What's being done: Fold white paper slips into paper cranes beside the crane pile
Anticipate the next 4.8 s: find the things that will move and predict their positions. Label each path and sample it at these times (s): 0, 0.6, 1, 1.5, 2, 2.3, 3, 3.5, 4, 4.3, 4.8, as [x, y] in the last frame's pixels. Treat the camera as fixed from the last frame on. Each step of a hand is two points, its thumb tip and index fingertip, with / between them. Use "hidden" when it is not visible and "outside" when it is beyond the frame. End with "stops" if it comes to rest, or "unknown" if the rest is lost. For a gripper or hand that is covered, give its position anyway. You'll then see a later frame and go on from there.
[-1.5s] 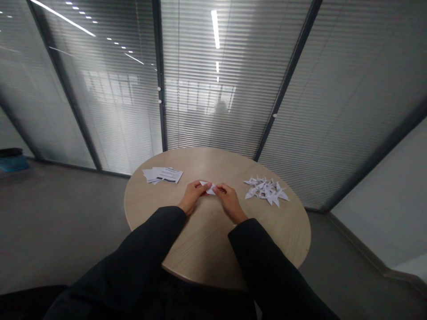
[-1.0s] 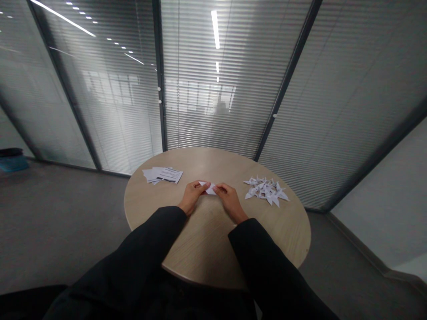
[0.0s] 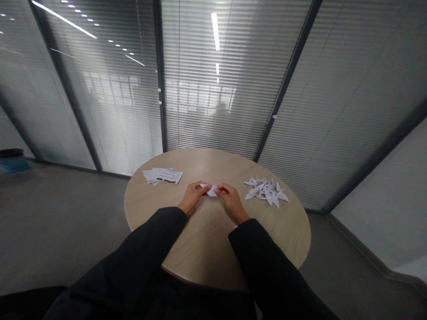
left hand: [213, 186]/[212, 187] [211, 185]/[211, 189] [215, 189]/[208, 183] [213, 188]/[205, 181] [211, 185]/[204, 180] [210, 185]/[205, 179] [212, 186]/[208, 186] stops

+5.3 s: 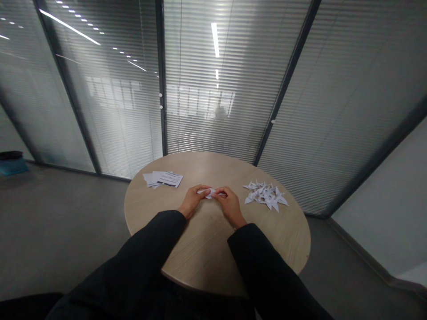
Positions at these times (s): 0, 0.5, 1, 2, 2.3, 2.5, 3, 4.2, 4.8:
left hand: [212, 191]/[211, 189] [213, 192]/[212, 190] [213, 193]/[210, 187] [213, 194]/[210, 187] [213, 193]/[209, 188] [213, 193]/[208, 189] [210, 193]/[206, 188] [210, 189]/[206, 183] [213, 194]/[212, 180]
right hand: [213, 193]/[215, 194] [213, 193]/[217, 194] [212, 194]/[216, 194] [215, 193]/[221, 185] stops

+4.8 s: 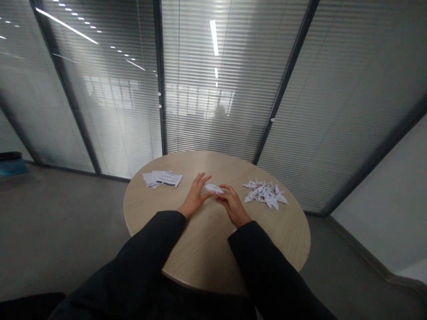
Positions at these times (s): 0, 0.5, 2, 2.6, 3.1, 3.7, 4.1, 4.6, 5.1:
left hand: [213, 193]/[212, 179] [212, 192]/[214, 191] [214, 193]/[214, 195] [212, 188]/[212, 194] [211, 187]/[212, 192] [211, 188]/[212, 187] [211, 188]/[211, 187] [210, 186]/[210, 187] [211, 187]/[211, 190]
right hand: [218, 194]/[221, 187] [217, 191]/[215, 188] [215, 191]/[213, 192] [216, 192]/[211, 191] [216, 192]/[208, 190] [214, 190]/[212, 187] [213, 190]/[212, 189] stops

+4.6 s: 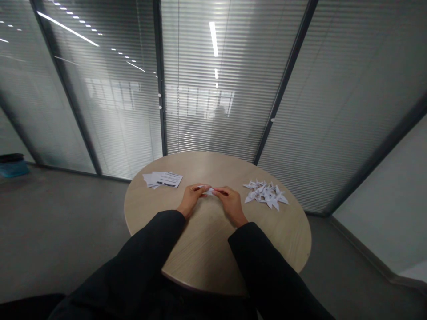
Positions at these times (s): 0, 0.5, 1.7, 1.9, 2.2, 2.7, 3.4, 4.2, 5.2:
right hand: [213, 190]/[212, 190] [212, 191]/[213, 193] [213, 192]/[213, 194] [213, 191]/[212, 193] [215, 191]/[214, 193] [216, 191]/[216, 196] [214, 192]/[216, 197] [209, 198]/[207, 196] [212, 193]/[214, 194]

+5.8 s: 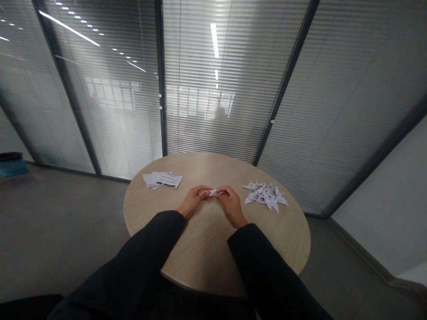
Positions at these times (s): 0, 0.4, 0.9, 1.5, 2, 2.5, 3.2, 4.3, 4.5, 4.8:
left hand: [213, 193]/[212, 191] [214, 196]/[213, 192] [212, 194]/[210, 190] [212, 193]/[212, 191] [214, 197]/[212, 190] [213, 196]/[212, 190] [213, 195]/[206, 181] [213, 194]/[209, 188] [212, 192]/[209, 187] [209, 188]/[209, 182]
right hand: [214, 192]/[217, 193] [214, 192]/[219, 194] [214, 193]/[220, 186] [214, 195]/[218, 190] [215, 195]/[218, 190] [214, 194]/[219, 189] [214, 193]/[219, 188] [208, 199]/[208, 204] stops

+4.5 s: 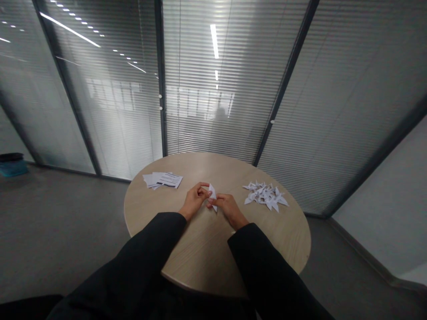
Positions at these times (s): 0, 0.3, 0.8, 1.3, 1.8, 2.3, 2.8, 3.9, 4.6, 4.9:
left hand: [212, 193]/[210, 187] [210, 189]/[209, 182] [215, 194]/[215, 191] [216, 192]/[216, 194] [211, 186]/[213, 194] [206, 183]/[213, 193] [212, 191]/[211, 192] stops
right hand: [209, 199]/[209, 204] [209, 199]/[208, 203] [206, 202]/[204, 202] [207, 201]/[204, 204] [206, 201]/[203, 205] [206, 201]/[204, 207] [211, 195]/[211, 194] [214, 194]/[217, 194] [214, 195]/[216, 199] [215, 194]/[215, 199]

